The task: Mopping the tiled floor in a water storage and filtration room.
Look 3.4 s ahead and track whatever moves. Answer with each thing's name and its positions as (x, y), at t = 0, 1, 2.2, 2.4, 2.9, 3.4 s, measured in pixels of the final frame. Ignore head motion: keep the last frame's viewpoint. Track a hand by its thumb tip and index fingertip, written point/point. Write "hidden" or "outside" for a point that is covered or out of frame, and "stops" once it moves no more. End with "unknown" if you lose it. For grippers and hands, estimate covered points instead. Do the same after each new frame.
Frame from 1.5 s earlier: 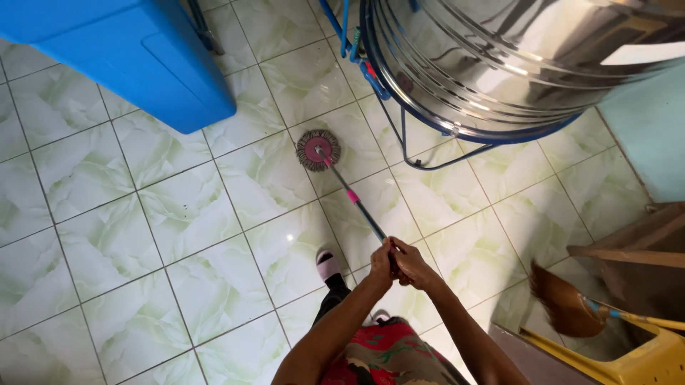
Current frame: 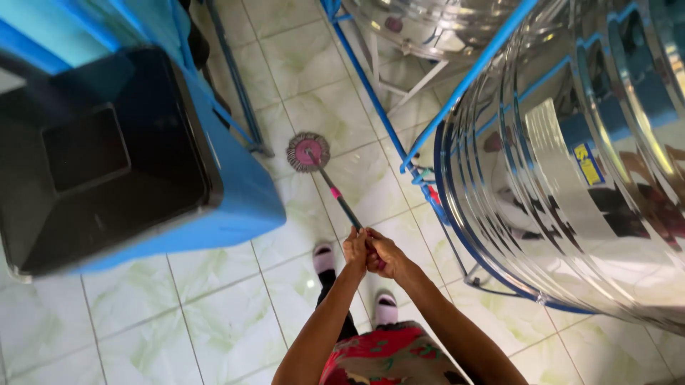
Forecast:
spin mop with round pink head: (335, 192) (334, 176) (334, 144) (322, 137) (314, 90) (337, 152)
left hand: (362, 228)/(357, 225) (350, 226)/(345, 219) (341, 198)/(334, 192) (329, 191)/(323, 186) (319, 133)/(320, 137) (334, 205)/(330, 198)
right hand: (366, 235)/(360, 228) (353, 232)/(350, 226) (342, 207)/(340, 200) (330, 200)/(330, 192) (316, 136)/(315, 131) (333, 211)/(331, 202)

